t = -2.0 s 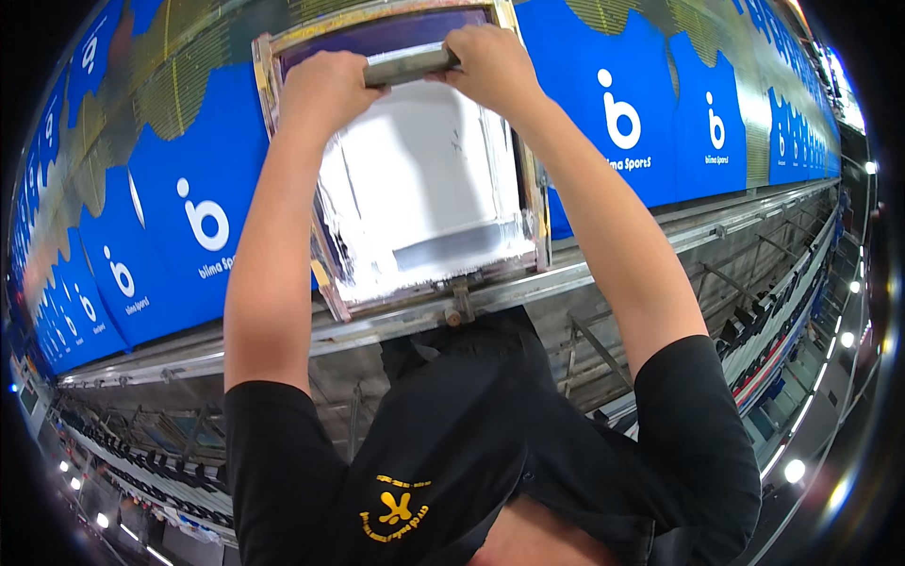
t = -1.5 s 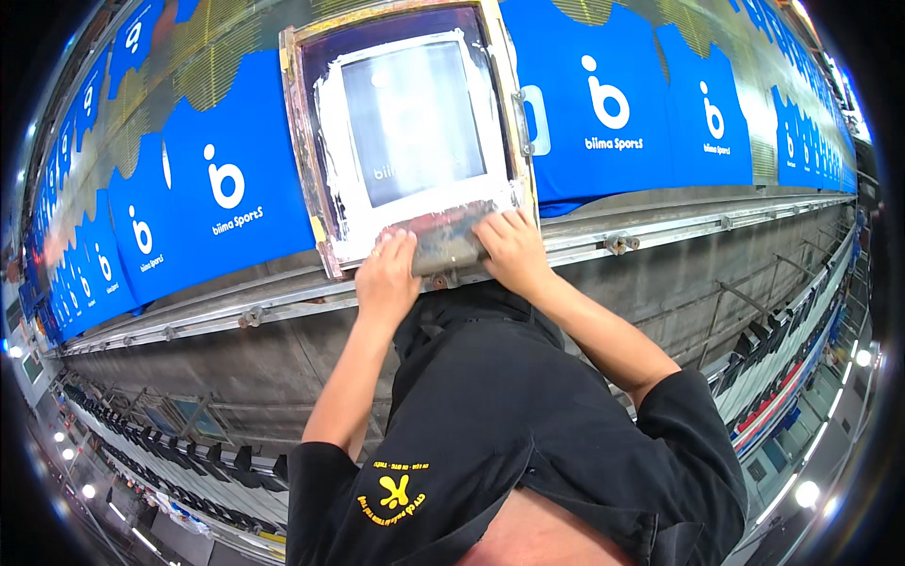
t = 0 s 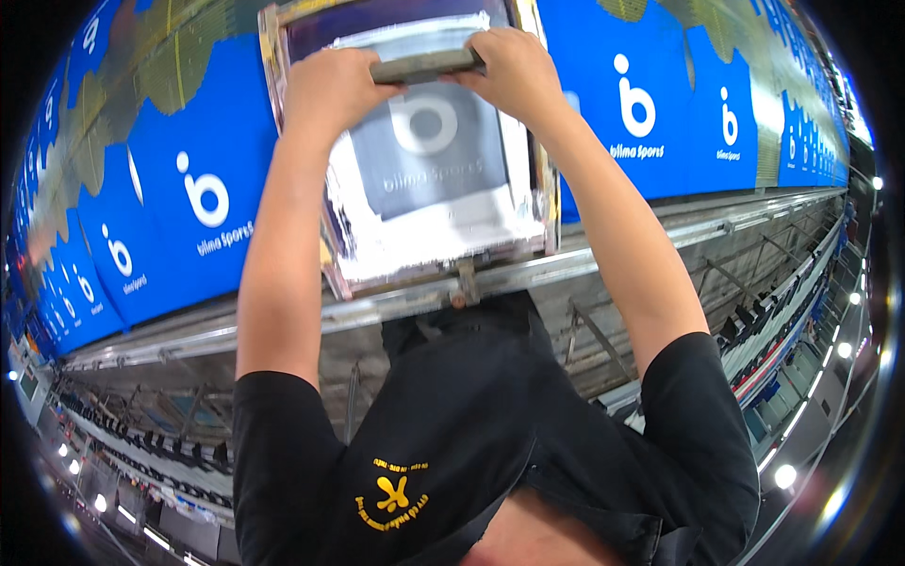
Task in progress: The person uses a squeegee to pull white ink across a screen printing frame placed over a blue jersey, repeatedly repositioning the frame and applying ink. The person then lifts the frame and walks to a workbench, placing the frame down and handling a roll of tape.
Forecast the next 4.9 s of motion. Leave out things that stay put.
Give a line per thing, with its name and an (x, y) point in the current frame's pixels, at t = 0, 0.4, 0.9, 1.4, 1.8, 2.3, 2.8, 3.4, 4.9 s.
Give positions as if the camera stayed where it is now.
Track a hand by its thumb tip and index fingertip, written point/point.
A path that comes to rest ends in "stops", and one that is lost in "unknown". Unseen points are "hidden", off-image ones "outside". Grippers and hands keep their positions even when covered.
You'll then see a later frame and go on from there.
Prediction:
wooden screen printing frame: (420, 141) (420, 141) (427, 132) (420, 117) (341, 139) (236, 175) (206, 200) stops
squeegee: (424, 65) (430, 203) (432, 34) (445, 212) (388, 248) (223, 247) (196, 100) (251, 285) (199, 128)
left hand: (402, 94)/(372, 83) (419, 239)/(387, 212) (403, 59)/(392, 37) (403, 239)/(414, 208) (353, 271)/(354, 244) (204, 271)/(200, 253) (182, 129)/(173, 122) (237, 302)/(227, 282) (192, 156)/(179, 150)
right hand: (450, 78)/(476, 58) (454, 221)/(482, 194) (564, 84)/(567, 88) (565, 65)/(562, 68) (505, 49)/(504, 50) (312, 131)/(329, 127) (204, 97)/(220, 60) (284, 293)/(267, 280) (216, 136)/(231, 115)

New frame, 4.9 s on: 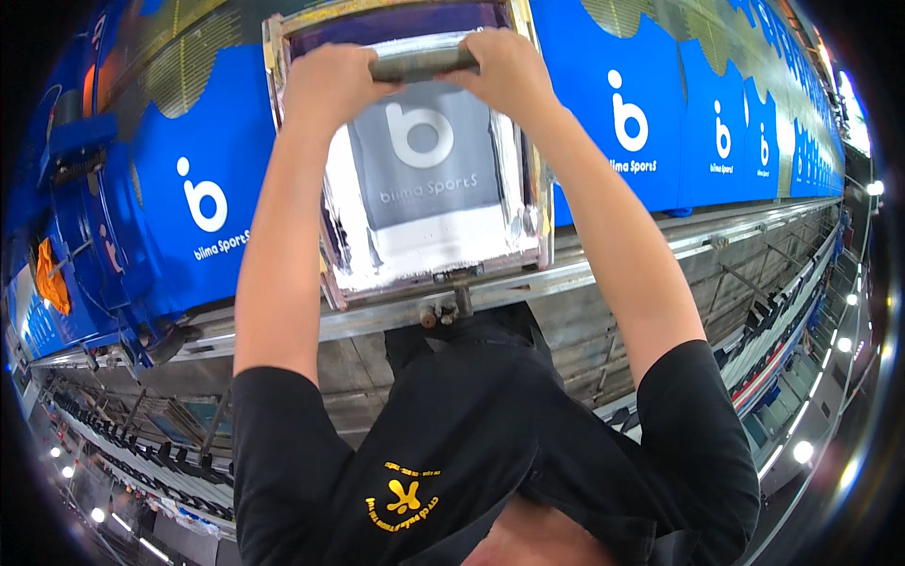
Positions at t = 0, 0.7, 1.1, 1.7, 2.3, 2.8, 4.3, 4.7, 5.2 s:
wooden screen printing frame: (421, 149) (421, 149) (600, 134) (710, 205) (755, 242) (774, 399) (105, 274) (111, 270) (116, 275)
squeegee: (420, 64) (461, 202) (590, 151) (696, 124) (686, 304) (725, 420) (81, 337) (88, 336) (90, 296)
left hand: (398, 92)/(367, 81) (441, 238)/(414, 206) (561, 177)/(538, 137) (660, 138)/(672, 111) (672, 335)/(628, 296) (717, 456)/(706, 370) (67, 354)/(77, 325) (71, 345)/(84, 321) (89, 321)/(81, 309)
right hand: (444, 79)/(472, 65) (549, 100)/(557, 99) (708, 123)/(703, 119) (790, 212)/(783, 197) (812, 253)/(804, 228) (806, 401)/(812, 386) (111, 273)/(124, 248) (120, 277)/(130, 252) (141, 255)/(152, 234)

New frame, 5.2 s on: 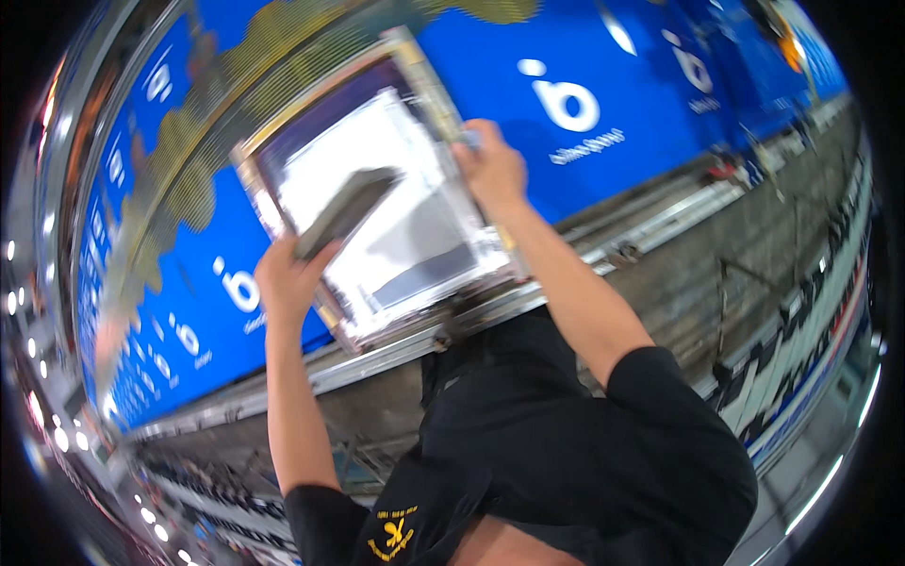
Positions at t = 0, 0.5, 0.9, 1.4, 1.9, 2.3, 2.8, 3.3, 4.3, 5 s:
wooden screen printing frame: (379, 195) (372, 203) (372, 203) (372, 203) (372, 203) (372, 203) (372, 203) (372, 203) (371, 198) (265, 268)
squeegee: (339, 215) (336, 114) (356, 155) (435, 308) (333, 110) (406, 264) (363, 152) (406, 257) (416, 287) (281, 345)
left hand: (332, 249)/(306, 242) (323, 139)/(305, 132) (344, 175)/(329, 176) (418, 333)/(411, 316) (328, 136)/(304, 135) (392, 277)/(378, 270) (353, 179)/(334, 176) (403, 288)/(379, 276) (404, 312)/(394, 290) (273, 365)/(265, 350)
right hand: (455, 150)/(469, 131) (430, 101)/(451, 69) (373, 157)/(384, 135) (476, 316)/(462, 298) (350, 112)/(364, 86) (431, 256)/(431, 241) (385, 158)/(395, 135) (423, 262)/(442, 233) (451, 94)/(465, 98) (298, 221)/(310, 212)

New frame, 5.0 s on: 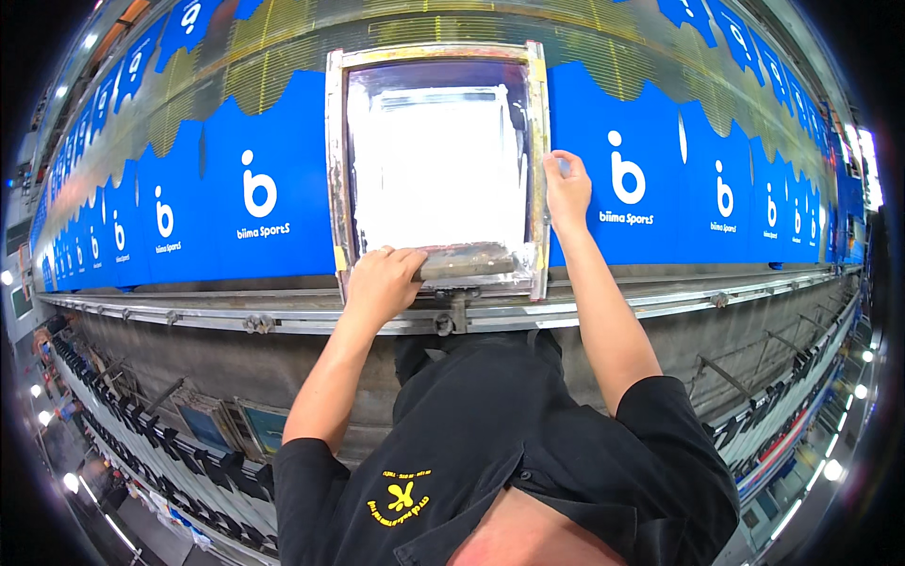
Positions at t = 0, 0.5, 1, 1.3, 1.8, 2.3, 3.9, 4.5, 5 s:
wooden screen printing frame: (438, 173) (448, 185) (440, 175) (440, 175) (440, 175) (440, 175) (450, 185) (394, 179) (276, 191)
squeegee: (450, 262) (455, 90) (435, 158) (445, 273) (447, 135) (451, 230) (452, 97) (414, 276) (266, 274)
left hand: (413, 283)/(420, 258) (433, 105)/(419, 94) (424, 166)/(402, 158) (405, 293)/(415, 268) (430, 154)/(400, 141) (424, 240)/(410, 232) (431, 118)/(424, 105) (378, 288)/(386, 263) (248, 283)/(250, 261)
right hand: (550, 154)/(554, 155) (553, 163)/(560, 167) (459, 169)/(475, 159) (474, 285)/(476, 279) (465, 150)/(487, 134) (480, 242)/(487, 224) (561, 161)/(562, 165) (541, 131)/(541, 132) (362, 163)/(377, 158)

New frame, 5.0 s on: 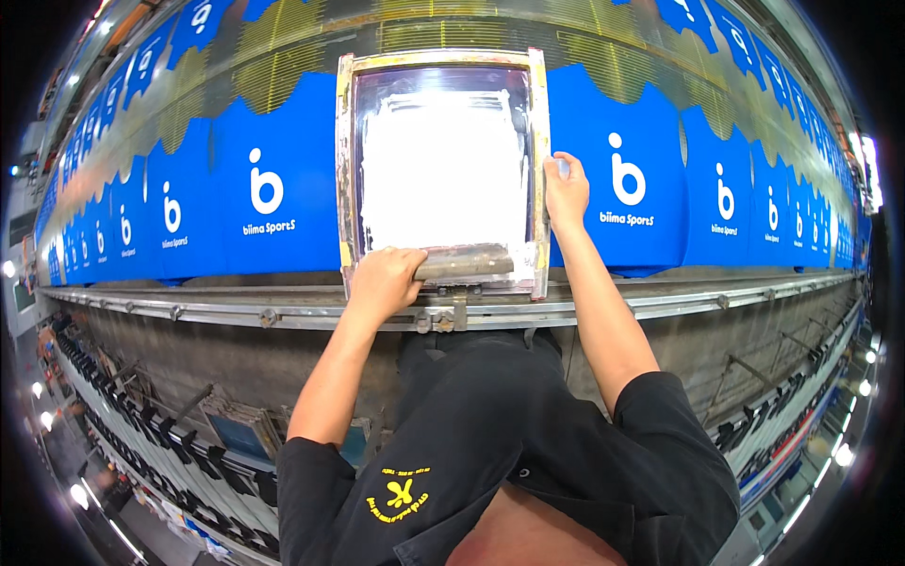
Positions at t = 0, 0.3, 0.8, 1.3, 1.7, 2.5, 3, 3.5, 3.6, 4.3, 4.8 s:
wooden screen printing frame: (444, 173) (445, 182) (441, 179) (441, 179) (441, 179) (441, 179) (441, 179) (441, 179) (441, 179) (443, 176) (318, 181)
squeegee: (450, 263) (458, 121) (453, 97) (449, 283) (456, 135) (453, 122) (454, 242) (460, 210) (457, 145) (450, 256) (328, 266)
left hand: (418, 274)/(427, 247) (425, 135)/(423, 126) (433, 121)/(415, 108) (417, 306)/(425, 275) (433, 157)/(411, 140) (435, 147)/(408, 136) (438, 249)/(415, 238) (436, 225)/(427, 200) (435, 165)/(426, 146) (416, 275)/(428, 243) (304, 280)/(308, 256)
right hand: (551, 160)/(557, 158) (552, 167)/(560, 166) (468, 117)/(492, 106) (485, 305)/(482, 283) (477, 152)/(498, 138) (470, 141)/(496, 126) (478, 247)/(492, 230) (527, 174)/(538, 179) (570, 150)/(576, 159) (562, 134)/(563, 139) (438, 139)/(445, 138)

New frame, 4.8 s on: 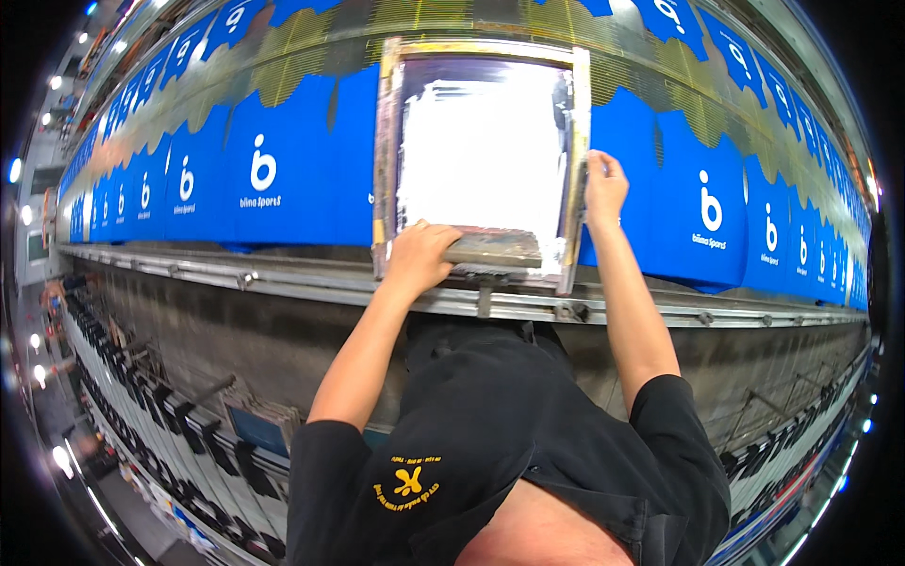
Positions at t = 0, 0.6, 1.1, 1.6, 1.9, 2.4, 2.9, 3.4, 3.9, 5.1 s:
wooden screen printing frame: (484, 163) (415, 174) (406, 165) (406, 165) (406, 165) (406, 165) (406, 165) (406, 165) (406, 165) (373, 160)
squeegee: (478, 249) (423, 108) (427, 99) (405, 258) (411, 225) (422, 140) (423, 100) (406, 231) (405, 215) (364, 245)
left hand: (445, 261)/(458, 236) (397, 120)/(396, 111) (408, 113)/(395, 104) (378, 279)/(385, 249) (392, 236)/(377, 219) (400, 152)/(388, 140) (406, 123)/(388, 109) (390, 238)/(376, 223) (390, 223)/(383, 203) (340, 258)/(348, 229)
right hand: (593, 152)/(592, 152) (517, 162)/(527, 167) (438, 114)/(460, 103) (445, 278)/(440, 259) (440, 237)/(450, 219) (440, 155)/(456, 144) (433, 118)/(463, 110) (425, 238)/(440, 223) (436, 197)/(457, 198) (482, 114)/(490, 119)

